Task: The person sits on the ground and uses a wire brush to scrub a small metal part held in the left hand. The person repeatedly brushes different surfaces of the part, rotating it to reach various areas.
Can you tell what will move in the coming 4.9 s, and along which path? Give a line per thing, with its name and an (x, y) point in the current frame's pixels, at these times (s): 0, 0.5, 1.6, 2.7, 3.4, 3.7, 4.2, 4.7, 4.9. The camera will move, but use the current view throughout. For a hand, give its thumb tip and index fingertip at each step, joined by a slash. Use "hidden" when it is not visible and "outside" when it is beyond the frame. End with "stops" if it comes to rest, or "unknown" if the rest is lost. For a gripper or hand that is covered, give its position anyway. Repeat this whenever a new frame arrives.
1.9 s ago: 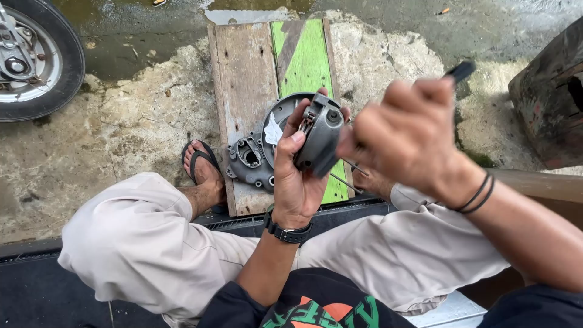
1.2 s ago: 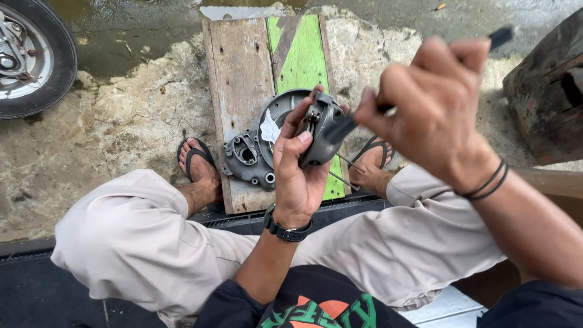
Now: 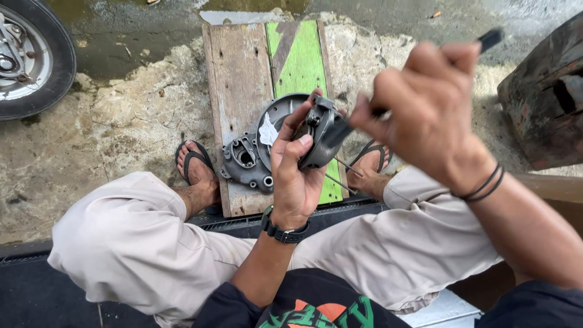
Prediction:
small gray metal engine cover: (322, 133) (324, 134) (314, 133) (310, 134) (308, 134) (308, 134) (307, 134) (302, 134) (307, 134)
black wire brush: (413, 87) (402, 99) (377, 117) (386, 107) (390, 103) (389, 105) (373, 129) (387, 110) (400, 93)
left hand: (311, 141)/(310, 105) (311, 131)/(316, 104) (300, 127)/(302, 102) (289, 129)/(300, 104) (284, 128)/(301, 104) (283, 127)/(297, 105) (284, 126)/(296, 105) (278, 127)/(310, 100) (284, 127)/(308, 104)
right hand: (368, 88)/(396, 110) (353, 103)/(373, 123) (321, 130)/(360, 142) (353, 111)/(374, 131) (347, 119)/(376, 134) (339, 129)/(374, 136) (327, 144)/(358, 158) (345, 124)/(366, 142) (343, 97)/(379, 122)

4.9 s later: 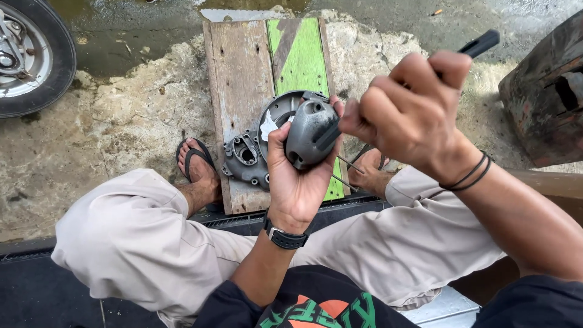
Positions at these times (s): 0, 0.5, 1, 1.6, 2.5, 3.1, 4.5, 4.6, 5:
small gray metal engine cover: (312, 131) (312, 132) (314, 132) (314, 131) (322, 136) (326, 137) (308, 130) (303, 130) (308, 128)
black wire brush: (407, 89) (389, 104) (379, 121) (380, 121) (397, 105) (407, 93) (384, 88) (372, 101) (352, 132)
left hand: (288, 124)/(312, 101) (289, 125)/(318, 101) (294, 125)/(312, 100) (292, 126)/(313, 98) (295, 131)/(341, 102) (297, 134)/(331, 107) (280, 139)/(308, 95) (273, 139)/(288, 116) (284, 143)/(287, 106)
right hand: (349, 93)/(386, 119) (348, 110)/(366, 132) (335, 133)/(365, 149) (340, 132)/(366, 150) (361, 107)/(385, 130) (372, 96)/(399, 115) (382, 70)/(391, 96) (364, 127)/(356, 113) (307, 167)/(325, 127)

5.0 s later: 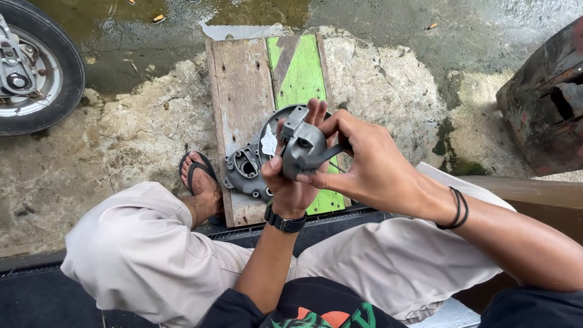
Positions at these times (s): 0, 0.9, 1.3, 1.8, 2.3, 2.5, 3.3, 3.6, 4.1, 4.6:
small gray metal engine cover: (302, 145) (303, 136) (320, 146) (322, 148) (323, 151) (325, 151) (333, 156) (335, 155) (332, 155) (330, 156)
black wire brush: (344, 148) (368, 105) (384, 99) (377, 107) (368, 119) (384, 107) (393, 107) (392, 107) (403, 97) (405, 89)
left hand: (279, 159)/(282, 124) (338, 146)/(307, 121) (356, 155)/(322, 136) (353, 153)/(323, 131) (349, 157)/(327, 133) (354, 153)/(327, 132) (352, 156)/(333, 137) (355, 157)/(336, 137) (354, 156)/(332, 138) (354, 153)/(329, 140)
right hand: (302, 182)/(319, 143) (358, 135)/(357, 121) (351, 90)/(375, 108) (346, 105)/(365, 123) (329, 120)/(363, 137) (353, 105)/(373, 124) (361, 100)/(379, 120) (356, 113)/(370, 133) (371, 93)/(387, 111) (368, 86)/(388, 106)

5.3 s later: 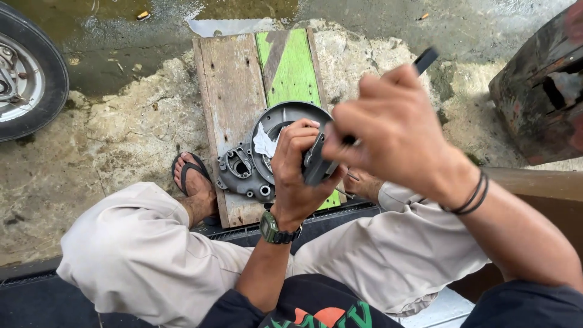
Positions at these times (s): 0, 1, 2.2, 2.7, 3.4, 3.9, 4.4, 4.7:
small gray metal engine cover: (320, 159) (318, 159) (317, 158) (310, 158) (303, 151) stops
black wire brush: (371, 117) (377, 113) (372, 113) (366, 128) (351, 154) (360, 138) (353, 159) (350, 168)
left hand: (341, 157)/(320, 140) (340, 160)/(316, 141) (338, 155)/(316, 137) (333, 152)/(314, 140) (328, 148)/(300, 130) (330, 143)/(300, 128) (323, 148)/(298, 130) (328, 141)/(300, 131)
right hand: (332, 122)/(352, 141) (339, 115)/(357, 136) (326, 120)/(347, 135) (328, 117)/(349, 142) (313, 164)/(338, 152) (336, 142)/(349, 135) (331, 159)/(325, 136) (332, 170)/(321, 153)

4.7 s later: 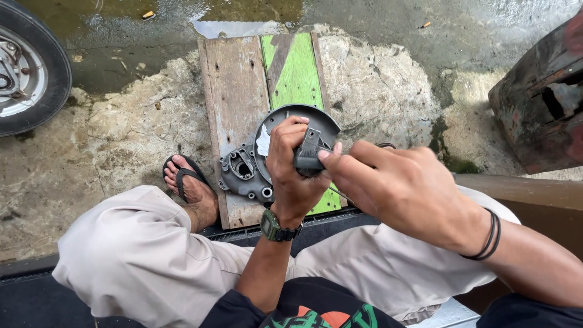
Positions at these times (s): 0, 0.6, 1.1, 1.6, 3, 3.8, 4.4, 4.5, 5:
small gray metal engine cover: (311, 152) (316, 154) (324, 160) (324, 152) (317, 149) (318, 147) (322, 149) stops
black wire brush: (360, 172) (371, 147) (367, 155) (374, 146) (389, 124) (391, 103) (390, 110) (380, 119) (379, 121)
left hand: (338, 145)/(310, 134) (340, 152)/(313, 136) (346, 152)/(323, 131) (343, 152)/(322, 134) (337, 160)/(317, 132) (349, 158)/(322, 140) (352, 159)/(325, 139) (343, 165)/(323, 141) (345, 166)/(325, 143)
right hand: (342, 174)/(332, 157) (346, 146)/(349, 132) (341, 153)/(341, 138) (351, 143)/(353, 123) (351, 137)/(347, 145) (354, 131)/(355, 131) (353, 138)/(345, 149) (350, 150)/(340, 154) (341, 156)/(338, 158)

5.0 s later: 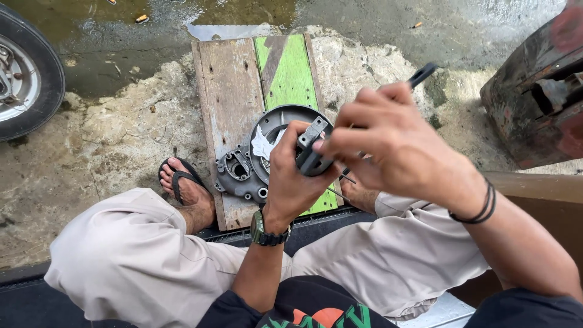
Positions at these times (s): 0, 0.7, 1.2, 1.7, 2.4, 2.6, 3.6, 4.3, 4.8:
black wire brush: (368, 118) (391, 93) (384, 104) (387, 100) (376, 109) (373, 112) (382, 115) (392, 104) (394, 97)
left hand: (337, 163)/(317, 140) (344, 153)/(314, 138) (348, 158)/(320, 140) (344, 157)/(317, 140) (345, 156)/(318, 139) (341, 158)/(319, 142) (340, 160)/(323, 140) (343, 159)/(323, 138) (351, 158)/(320, 143)
right hand: (332, 152)/(329, 155) (346, 123)/(348, 122) (330, 143)/(351, 138) (330, 137)/(353, 127) (324, 148)/(344, 140) (328, 144)/(342, 145) (336, 149)/(345, 150) (339, 148)/(357, 141) (338, 129)/(357, 122)

